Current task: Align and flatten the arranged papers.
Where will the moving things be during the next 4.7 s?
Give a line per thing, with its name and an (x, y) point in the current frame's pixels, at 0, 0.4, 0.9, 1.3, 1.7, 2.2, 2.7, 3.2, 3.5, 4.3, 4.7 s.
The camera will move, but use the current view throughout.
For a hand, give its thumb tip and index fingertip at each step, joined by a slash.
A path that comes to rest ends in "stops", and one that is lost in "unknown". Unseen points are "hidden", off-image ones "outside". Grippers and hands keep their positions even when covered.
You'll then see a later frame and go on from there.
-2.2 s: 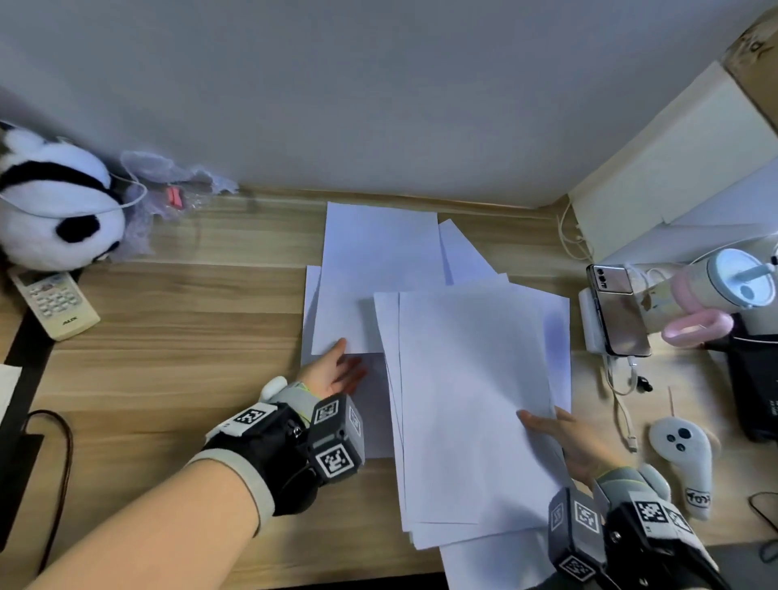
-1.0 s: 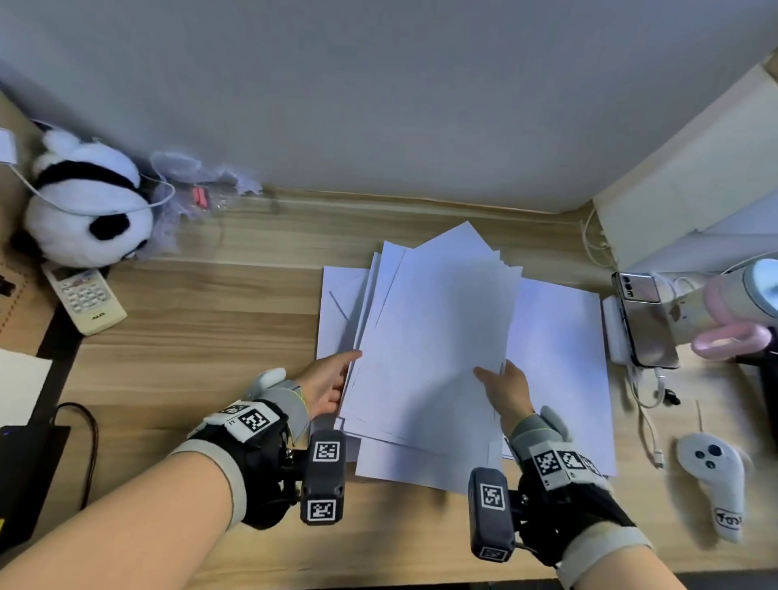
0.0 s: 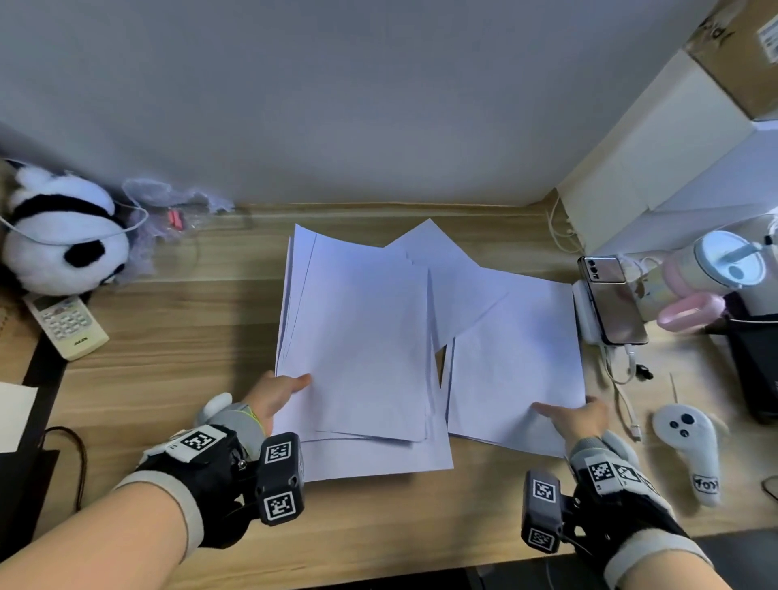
stack of white paper: (359, 347) (357, 363) (357, 378) (372, 371) (348, 352) (299, 359) (275, 346) (288, 359) (291, 359) (335, 378) (326, 388)
few white paper sheets: (513, 361) (556, 301) (494, 251) hidden hidden hidden hidden hidden hidden hidden hidden
single white paper sheet: (444, 277) (444, 277) (444, 277) (444, 277) (444, 277) (417, 303) (397, 367) (372, 365) (357, 381) (536, 272) (394, 324)
left hand: (315, 371)/(280, 373) (314, 394)/(288, 388) (307, 381)/(307, 384) (305, 342)/(308, 370) (292, 378)/(274, 378) (245, 386)/(225, 387) (233, 389)/(237, 382) (241, 401)/(242, 402) (245, 404)/(246, 404) (280, 401)/(281, 405) (288, 367)/(297, 385)
right hand: (530, 407)/(568, 407) (596, 365)/(589, 356) (541, 326)/(534, 315) (448, 402)/(440, 392) (466, 361)/(458, 362) (456, 329)/(450, 330) (441, 346)/(440, 339) (406, 373)/(415, 364) (382, 382)/(379, 372) (576, 298)/(575, 284) (456, 321)/(448, 316)

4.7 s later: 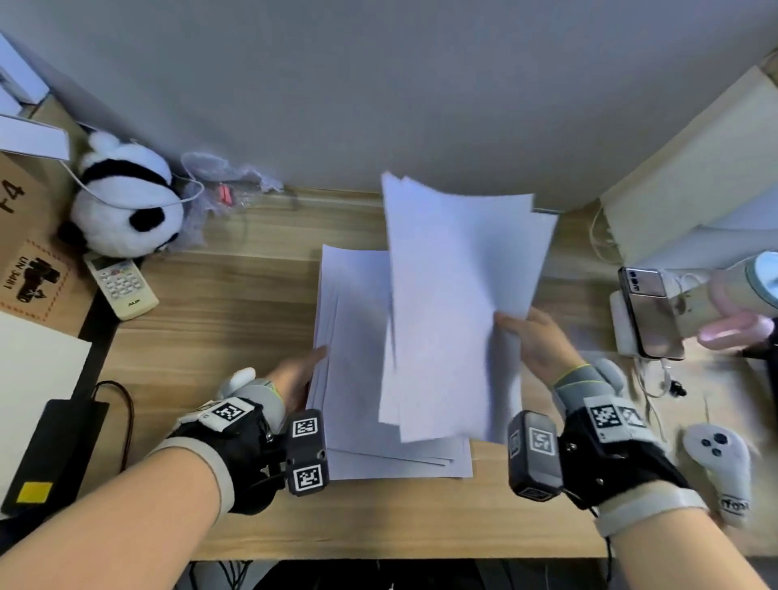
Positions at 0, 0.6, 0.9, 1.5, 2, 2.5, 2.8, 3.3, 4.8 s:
stack of white paper: (362, 371) (395, 363) (403, 337) (433, 274) (445, 287) (446, 288) (441, 282) (427, 292) (429, 321)
left hand: (329, 347)/(333, 366) (352, 367)/(348, 371) (366, 353)/(341, 350) (391, 313)/(377, 302) (388, 311)/(377, 302) (390, 316)/(385, 308) (389, 315)/(381, 303) (384, 323)/(373, 314) (353, 321)/(348, 306)
right hand: (498, 317)/(492, 312) (445, 369)/(455, 368) (447, 349)/(448, 351) (470, 313)/(479, 296) (483, 315)/(495, 299) (478, 308)/(493, 296) (479, 307)/(491, 296) (464, 318)/(470, 307) (491, 325)/(498, 317)

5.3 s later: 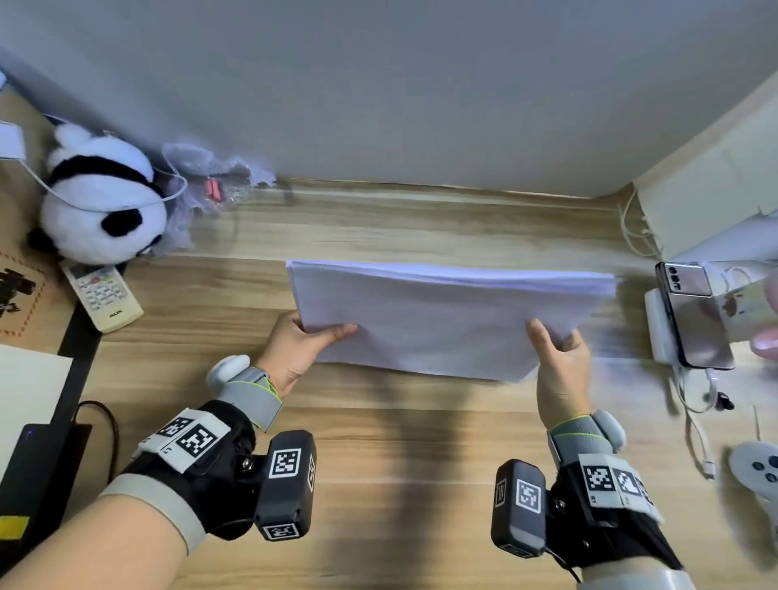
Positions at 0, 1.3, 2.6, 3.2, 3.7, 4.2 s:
stack of white paper: (444, 320) (461, 249) (449, 279) (431, 274) (453, 263) (415, 345)
left hand: (354, 329)/(354, 313) (390, 317)/(388, 300) (397, 231)/(380, 245) (334, 154)/(318, 223) (387, 230)/(377, 214) (349, 336)/(359, 321)
right hand: (528, 320)/(535, 315) (494, 311)/(484, 296) (590, 248)/(544, 256) (546, 226)/(538, 227) (512, 257)/(504, 260) (474, 339)/(464, 330)

